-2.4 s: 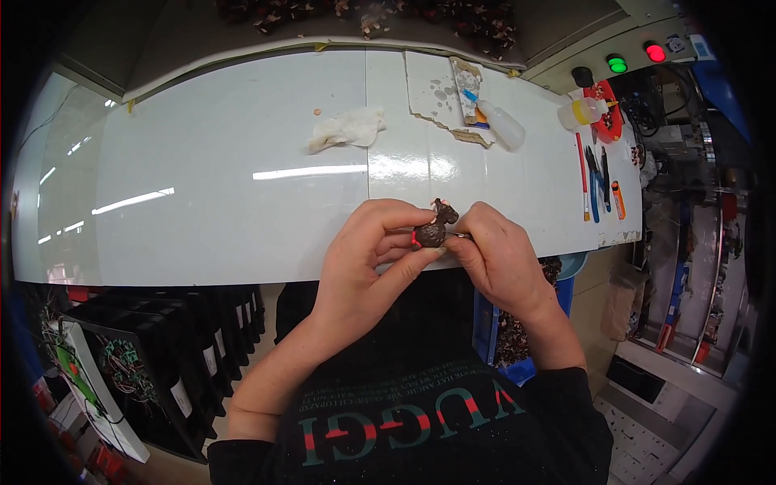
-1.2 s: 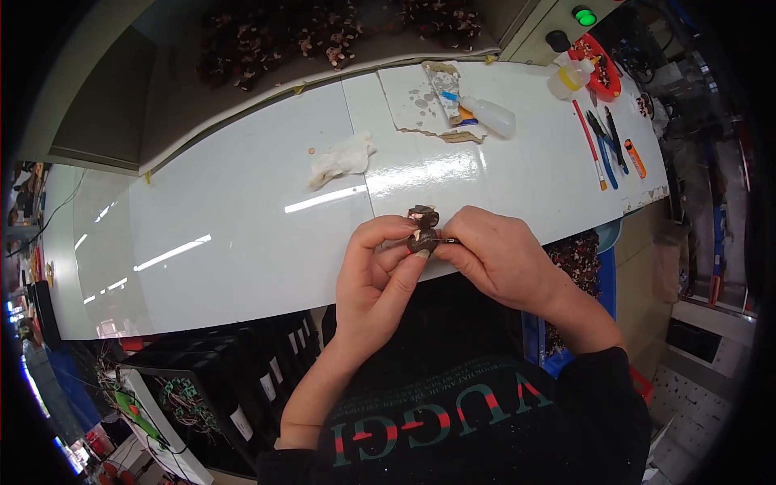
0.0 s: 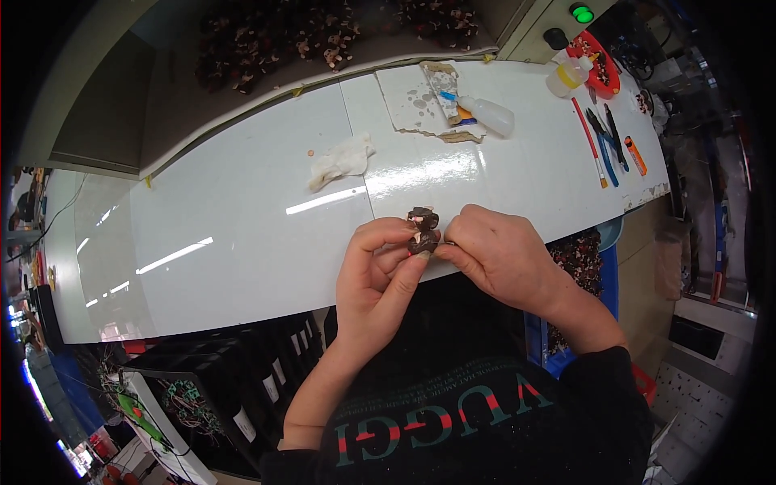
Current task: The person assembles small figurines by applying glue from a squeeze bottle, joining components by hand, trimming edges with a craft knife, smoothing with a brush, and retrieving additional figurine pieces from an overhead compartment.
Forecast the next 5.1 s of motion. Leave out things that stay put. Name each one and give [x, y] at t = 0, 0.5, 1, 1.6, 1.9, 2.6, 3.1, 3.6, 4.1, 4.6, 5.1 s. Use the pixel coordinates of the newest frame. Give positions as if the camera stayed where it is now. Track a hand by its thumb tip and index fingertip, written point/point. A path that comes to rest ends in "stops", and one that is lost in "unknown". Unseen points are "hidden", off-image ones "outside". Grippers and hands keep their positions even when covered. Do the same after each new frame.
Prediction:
black craft knife: [451, 242] [451, 243] [451, 241] [452, 242] [451, 240] [453, 241] [452, 241] [452, 241] [453, 241] [515, 206] [565, 177]
right hand: [437, 257]/[459, 246] [439, 256]/[460, 245] [440, 254]/[460, 244] [439, 255]/[461, 244] [439, 255]/[461, 243] [438, 253]/[462, 243] [438, 254]/[461, 243] [439, 254]/[462, 243] [439, 254]/[462, 244] [494, 185]/[504, 180] [432, 248]/[437, 205]

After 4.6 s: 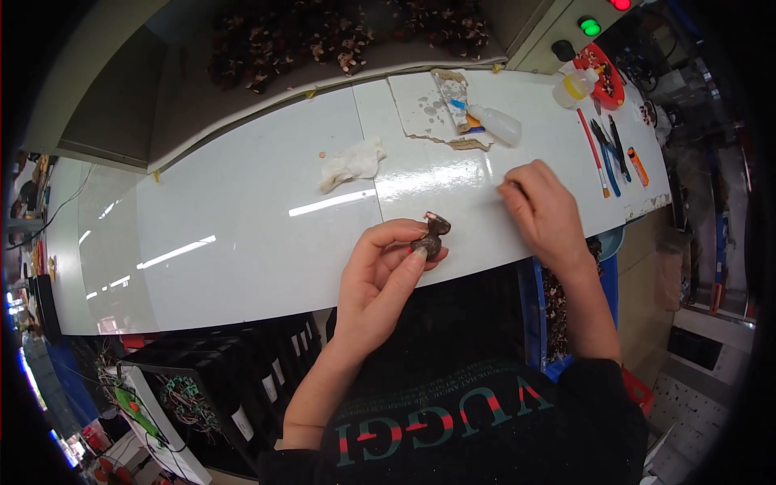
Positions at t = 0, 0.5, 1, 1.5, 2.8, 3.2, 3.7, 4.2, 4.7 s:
small brown figurine with red bow: [432, 236] [443, 239] [440, 247] [446, 248] [447, 254] [449, 251] [452, 258] stops
black craft knife: [520, 213] [569, 186] [569, 186] [569, 186] [569, 186] [547, 193] [483, 247] [463, 252] [462, 252]
left hand: [417, 260]/[418, 230] [423, 259]/[422, 229] [428, 257]/[430, 231] [433, 260]/[442, 220] [462, 270]/[450, 214] [468, 272]/[453, 223] [473, 281]/[465, 219] stops
right hand: [502, 192]/[511, 187] [442, 251]/[448, 210] [454, 242]/[449, 221] [444, 276]/[460, 241] [523, 237]/[522, 208] [563, 199]/[552, 185] [488, 258]/[485, 244] [472, 259]/[484, 246] [473, 258]/[489, 248]

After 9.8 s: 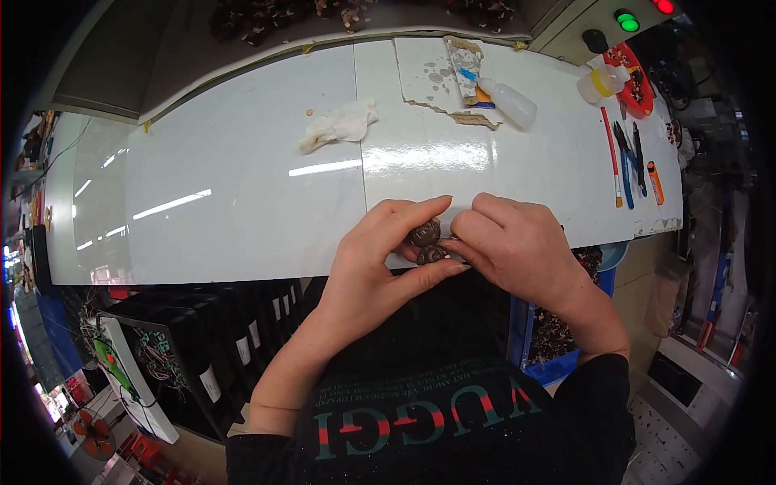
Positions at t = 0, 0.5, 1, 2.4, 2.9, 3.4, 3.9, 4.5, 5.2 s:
small brown figurine with red bow: [427, 241] [427, 242] [428, 236] [432, 246] [430, 248] [429, 247] [428, 244] [428, 250] [447, 241]
black craft knife: hidden [452, 236] [476, 218] [533, 181] stops
red-handled brush: [611, 156] [611, 156] [611, 156] [616, 152] [548, 268] [531, 270] [534, 262] [603, 160] [589, 151]
left hand: [450, 271]/[449, 202] [450, 271]/[448, 200] [450, 275]/[442, 196] [445, 276]/[441, 208] [442, 282]/[443, 215] [442, 282]/[440, 212] [441, 277]/[437, 209] [447, 280]/[442, 218] [461, 285]/[445, 215]

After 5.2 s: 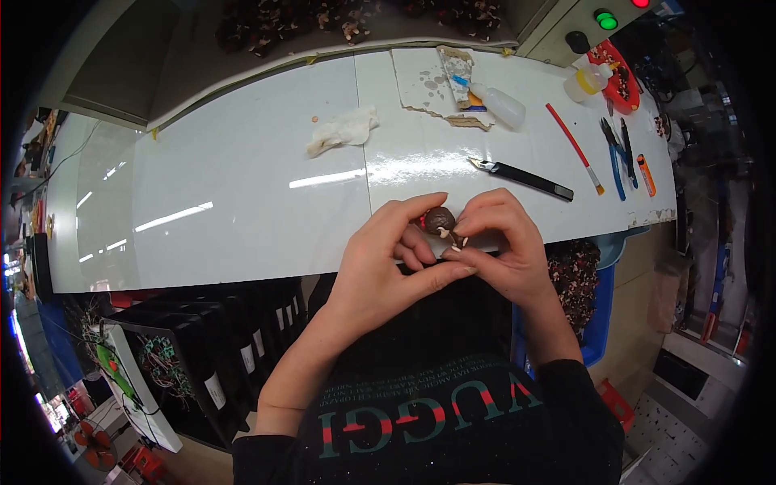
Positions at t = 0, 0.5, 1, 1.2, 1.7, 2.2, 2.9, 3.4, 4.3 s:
left hand: [460, 268]/[442, 205] [429, 229]/[434, 186] [420, 231]/[431, 191] [418, 230]/[429, 189] [438, 232]/[444, 187] [438, 244]/[426, 195] [458, 245]/[438, 207] [369, 102]/[361, 56] outside
right hand: [451, 257]/[453, 229] [452, 241]/[470, 208] [445, 236]/[463, 209] [442, 237]/[458, 208] [452, 248]/[465, 210] [448, 230]/[436, 218] [448, 252]/[440, 211] [648, 298]/[661, 273] [464, 207]/[470, 195]

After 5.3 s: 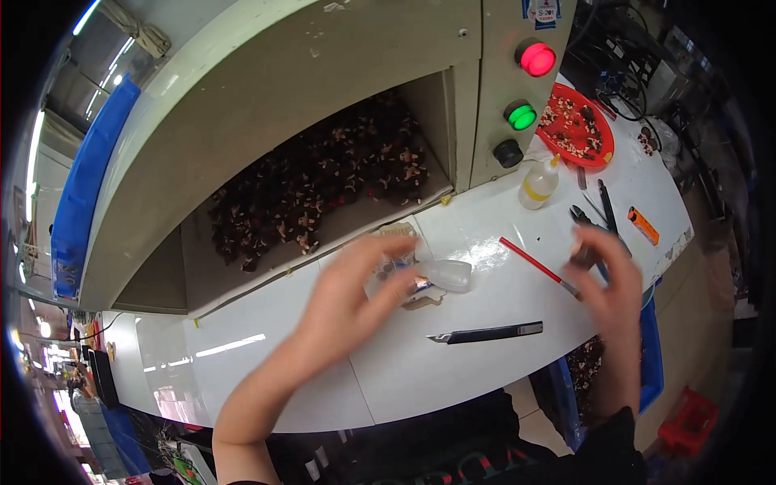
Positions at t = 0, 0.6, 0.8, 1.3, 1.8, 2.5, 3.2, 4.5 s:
small brown figurine: hidden hidden hidden hidden [405, 185] [380, 213] hidden hidden
left hand: [410, 279]/[410, 242] [314, 177]/[316, 151] [289, 171]/[281, 150] [299, 193]/[287, 159] [379, 223]/[374, 199] [382, 233]/[393, 204] [321, 203]/[315, 185] [307, 258]/[282, 222]
right hand: [568, 272]/[574, 232] [591, 245]/[590, 232] [526, 342]/[528, 336] [464, 373]/[465, 363] [470, 365]/[471, 354] [466, 361]/[463, 353] stops

